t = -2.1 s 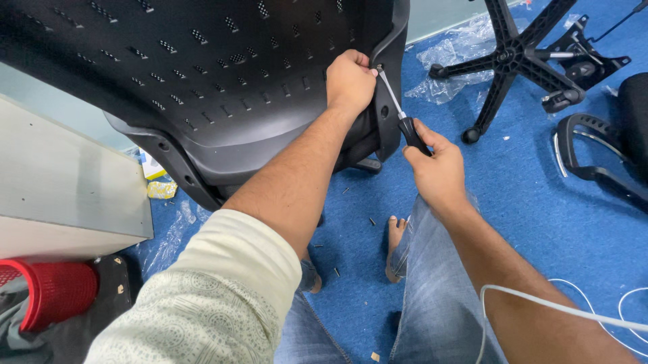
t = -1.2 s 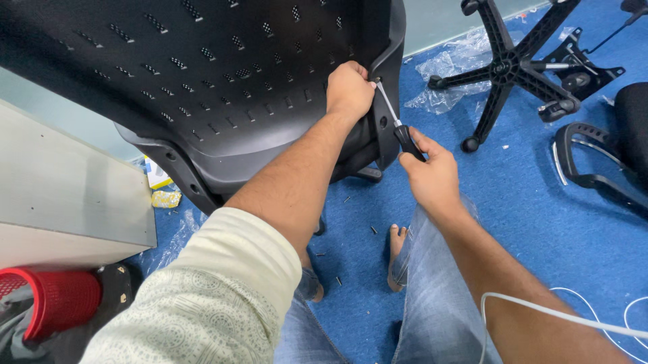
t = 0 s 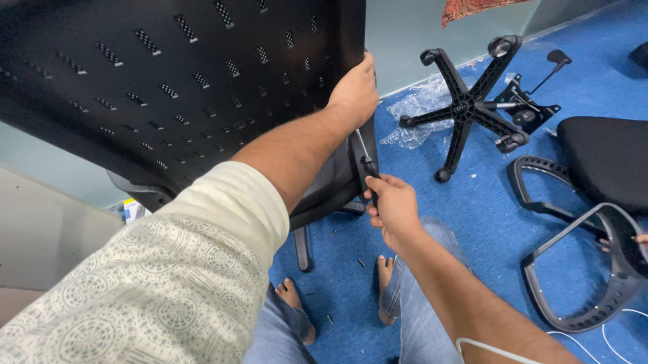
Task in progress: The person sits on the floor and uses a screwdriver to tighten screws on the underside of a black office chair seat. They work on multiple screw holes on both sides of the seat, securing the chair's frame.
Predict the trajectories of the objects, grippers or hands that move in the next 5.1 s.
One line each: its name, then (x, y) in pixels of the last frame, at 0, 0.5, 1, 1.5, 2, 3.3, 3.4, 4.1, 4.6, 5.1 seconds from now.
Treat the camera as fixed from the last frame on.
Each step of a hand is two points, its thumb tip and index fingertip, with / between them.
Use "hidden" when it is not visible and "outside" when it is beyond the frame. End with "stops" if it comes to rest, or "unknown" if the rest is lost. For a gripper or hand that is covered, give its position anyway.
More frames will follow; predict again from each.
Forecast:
black office chair: (213, 106) (213, 118) (213, 122) (218, 124) (228, 135) (226, 143) (225, 143) (203, 137) (196, 131) (196, 134)
left hand: (363, 104)/(362, 86) (361, 102)/(359, 87) (364, 98)/(360, 83) (355, 103)/(351, 88) (233, 191)/(210, 178) (195, 235)/(181, 232) (192, 237)/(179, 234) (344, 111)/(347, 110) (328, 107)/(327, 93) (321, 126)/(320, 99)
right hand: (368, 179)/(367, 180) (363, 184)/(373, 188) (372, 176)/(369, 185) (375, 178)/(372, 186) (378, 177)/(375, 179) (376, 169)/(374, 175) (377, 171)/(373, 177) (364, 173)/(361, 175) (362, 175)/(358, 178) (370, 165)/(357, 169)

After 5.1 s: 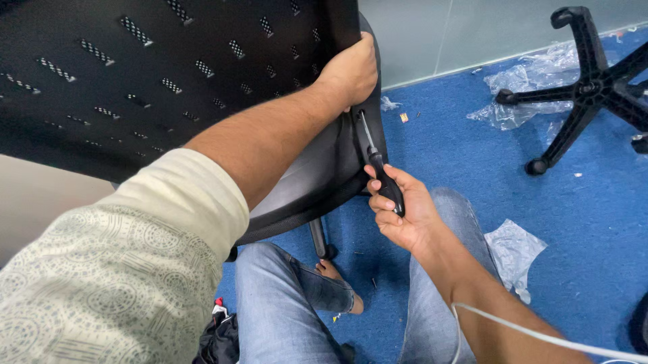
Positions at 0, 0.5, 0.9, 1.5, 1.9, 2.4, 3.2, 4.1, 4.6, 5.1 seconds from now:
left hand: (351, 103)/(355, 69) (366, 84)/(361, 64) (365, 85)/(360, 66) (364, 86)/(361, 68) (364, 87)/(360, 69) (363, 89)/(361, 69) (363, 86)/(360, 66) (345, 113)/(356, 78) (348, 115)/(355, 78) (350, 117)/(357, 76)
right hand: (386, 165)/(371, 168) (386, 165)/(387, 180) (391, 177)/(391, 181) (395, 171)/(385, 180) (380, 177)/(382, 195) (380, 178)/(386, 187) (381, 180)/(384, 194) (378, 175)/(371, 185) (374, 181)/(375, 195) (373, 177)/(374, 185)

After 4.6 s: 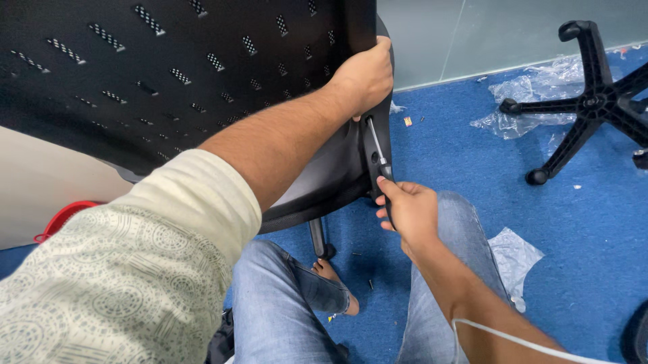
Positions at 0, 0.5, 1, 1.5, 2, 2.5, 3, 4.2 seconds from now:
left hand: (357, 114)/(365, 76) (359, 115)/(368, 75) (362, 105)/(369, 75) (367, 95)/(370, 73) (370, 98)/(372, 78) (378, 90)/(376, 74) (360, 105)/(371, 74) (384, 90)/(380, 74)
right hand: (381, 181)/(382, 195) (381, 178)/(381, 186) (388, 164)/(369, 174) (375, 176)/(375, 194) (380, 170)/(380, 179) (386, 156)/(372, 171) (379, 168)/(377, 182) (389, 165)/(369, 174)

